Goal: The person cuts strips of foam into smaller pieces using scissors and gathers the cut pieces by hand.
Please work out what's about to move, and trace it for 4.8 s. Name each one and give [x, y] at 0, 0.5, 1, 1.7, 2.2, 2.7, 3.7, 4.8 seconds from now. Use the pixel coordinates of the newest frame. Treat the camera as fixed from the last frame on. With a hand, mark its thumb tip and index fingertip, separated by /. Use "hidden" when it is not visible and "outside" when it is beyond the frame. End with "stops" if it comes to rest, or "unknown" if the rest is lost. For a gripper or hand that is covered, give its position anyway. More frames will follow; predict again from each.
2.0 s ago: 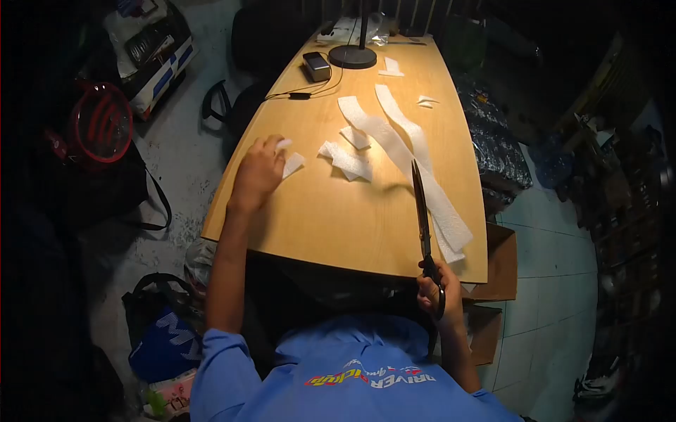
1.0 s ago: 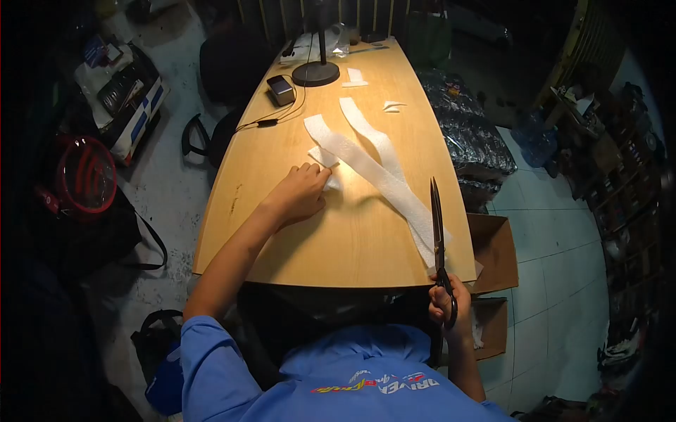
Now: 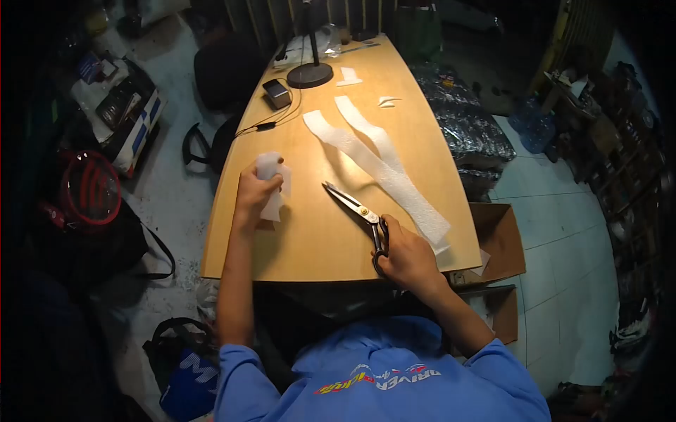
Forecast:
large black-handled scissors: [365, 214] [353, 207] [363, 221] [363, 221] [363, 221] [363, 221] [363, 221] [355, 209]
bunch of white foam pieces: [272, 187] [296, 203] [506, 298] [458, 334] [492, 329] [491, 321] hidden hidden
white foam strip: [375, 169] [375, 169] [375, 169] [375, 169] [375, 169] [375, 169] [375, 169] [122, 137]
left hand: [282, 176]/[280, 164] [303, 189]/[298, 171] [500, 305]/[513, 281] [466, 331]/[475, 303] [450, 320]/[460, 291] [453, 326]/[463, 302] [379, 184]/[394, 165] [133, 113]/[137, 121]
right hand: [386, 254]/[389, 227] [369, 247]/[371, 220] [508, 306]/[495, 286] [457, 323]/[450, 319] [498, 320]/[489, 322] [474, 332]/[469, 334] [521, 249]/[521, 242] [375, 250]/[381, 228]

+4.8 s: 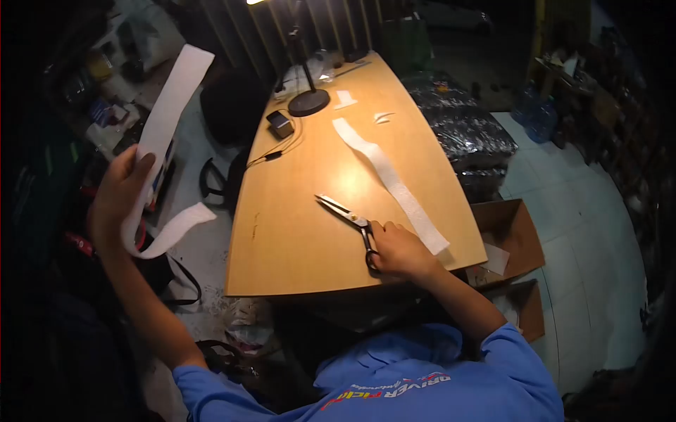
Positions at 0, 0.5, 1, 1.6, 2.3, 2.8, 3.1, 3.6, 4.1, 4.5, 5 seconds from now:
large black-handled scissors: [358, 222] [363, 241] [371, 243] [369, 243] [378, 174] [396, 213] [395, 242] [386, 243] [387, 222] [411, 167] [397, 234]
white foam strip: [145, 174] [249, 211] [273, 218] [292, 229] [343, 241] [297, 207] [312, 206] [321, 225] [351, 270] [358, 250] [290, 198]
left hand: [153, 155]/[156, 160] [245, 205]/[255, 212] [267, 212]/[280, 217] [292, 217]/[302, 224] [338, 242]/[330, 244] [292, 208]/[296, 209] [304, 209]/[311, 212] [321, 217]/[326, 221] [355, 264]/[345, 260] [332, 262]/[335, 261] [273, 206]/[278, 212]
right hand: [377, 256]/[382, 235] [384, 255]/[378, 249] [392, 294]/[382, 258] [377, 281]/[375, 259] [371, 217]/[380, 191] [395, 266]/[402, 229] [404, 295]/[402, 251] [391, 291]/[393, 253] [383, 271]/[392, 235] [395, 221]/[410, 186] [405, 295]/[406, 244]

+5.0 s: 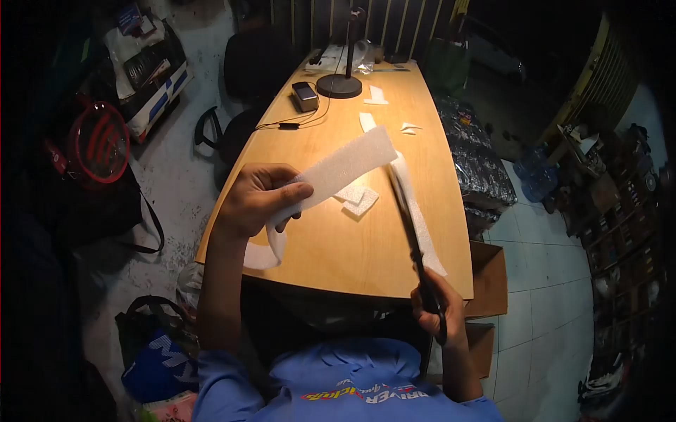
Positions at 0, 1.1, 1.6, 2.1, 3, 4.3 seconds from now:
large black-handled scissors: [416, 255] [399, 238] [445, 200] [392, 269] [384, 251] [397, 267]
white foam strip: [317, 181] [320, 237] [354, 249] [327, 196] [319, 221] [334, 206]
left hand: [310, 188]/[308, 195] [348, 229]/[343, 233] [348, 252]/[344, 254] [329, 192]/[328, 197] [334, 211]/[329, 214] [325, 203]/[325, 205]
right hand: [420, 320]/[421, 267] [390, 285]/[401, 255] [423, 246]/[439, 217] [410, 330]/[397, 281] [383, 300]/[387, 269] [409, 329]/[400, 277]

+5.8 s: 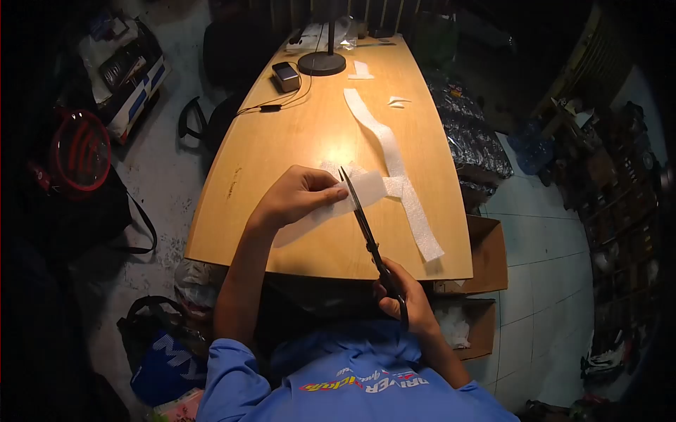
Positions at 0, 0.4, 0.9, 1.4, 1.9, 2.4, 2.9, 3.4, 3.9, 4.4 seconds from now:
large black-handled scissors: [373, 248] [372, 244] [409, 198] [409, 231] [377, 236] [374, 239] [469, 243] [498, 270] [469, 225] [438, 164]
white foam strip: [327, 208] [320, 216] [352, 248] [330, 168] [348, 185] [328, 192] hidden hidden hidden hidden
white foam strip: [397, 171] [397, 171] [397, 171] [397, 171] [397, 171] [397, 171] [397, 171] [410, 168] [435, 74] [361, 90]
left hand: [344, 191]/[342, 195] [345, 195]/[343, 200] [354, 244]/[355, 234] [296, 169]/[300, 169] [326, 176]/[330, 175] [320, 180]/[322, 180] [388, 172]/[406, 160] [393, 165]/[410, 159] [384, 89]/[401, 54] [293, 130]/[309, 70]
right hand: [376, 305]/[379, 260] [371, 292]/[378, 262] [389, 242]/[405, 215] [418, 295]/[410, 246] [385, 302]/[381, 252] [375, 283]/[378, 256] [467, 281]/[458, 257] [498, 294]/[486, 277] [462, 282]/[460, 238] [419, 233]/[430, 181]

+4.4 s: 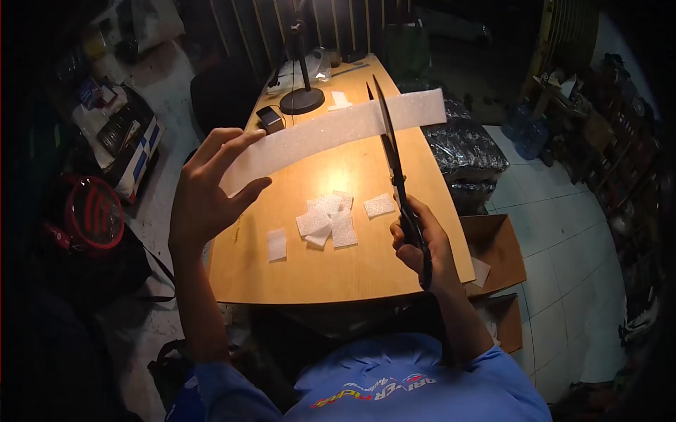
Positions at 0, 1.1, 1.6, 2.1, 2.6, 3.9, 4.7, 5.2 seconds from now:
large black-handled scissors: [399, 183] [376, 221] [369, 218] [365, 222] [377, 199] [361, 225] [386, 176] [437, 151]
white foam strip: [301, 142] [266, 164] [298, 177] [295, 183] [301, 197] [318, 182] [341, 229] [321, 210]
left hand: [264, 183]/[262, 132] [252, 193]/[244, 156] [291, 201]/[289, 159] [289, 204]/[288, 165] [299, 217]/[298, 178] [333, 196]/[320, 163] [359, 250]/[362, 207] [315, 222]/[305, 197]
right hand: [389, 250]/[398, 199] [379, 279]/[379, 238] [363, 280]/[373, 234] [363, 272]/[368, 242] [370, 245]/[380, 219] [361, 275]/[367, 244] [377, 228]/[387, 198] [417, 194]/[433, 165]

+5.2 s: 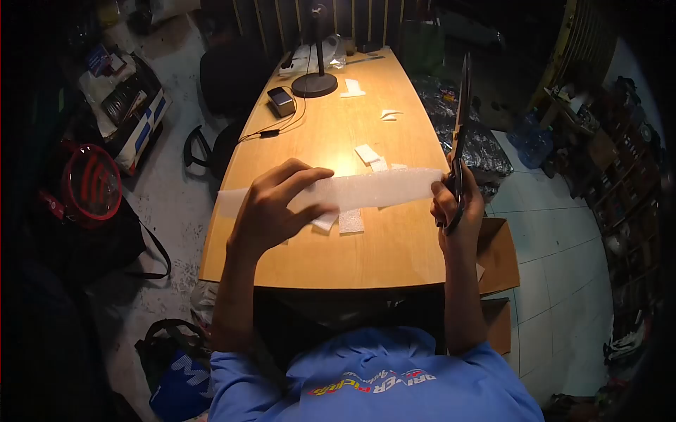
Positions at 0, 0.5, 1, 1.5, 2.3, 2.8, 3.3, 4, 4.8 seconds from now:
large black-handled scissors: [457, 146] [391, 219] [368, 216] [358, 215] [361, 247] [367, 231] [364, 228] [408, 184] [401, 244]
white foam strip: [340, 192] [281, 152] [296, 179] [294, 178] [292, 168] [328, 187] [325, 189] [367, 232] [331, 172]
left hand: [332, 203]/[325, 176] [277, 138]/[281, 132] [284, 173]/[290, 168] [287, 171]/[291, 168] [291, 158]/[297, 152] [333, 174]/[322, 148] [334, 175]/[322, 152] [359, 233]/[355, 207] [300, 178]/[298, 172]
right hand: [435, 186]/[451, 160] [429, 281]/[388, 239] [388, 285]/[371, 236] [360, 265]/[360, 238] [375, 301]/[368, 263] [373, 278]/[368, 250] [368, 268]/[364, 247] [391, 227]/[401, 204] [419, 306]/[402, 256]

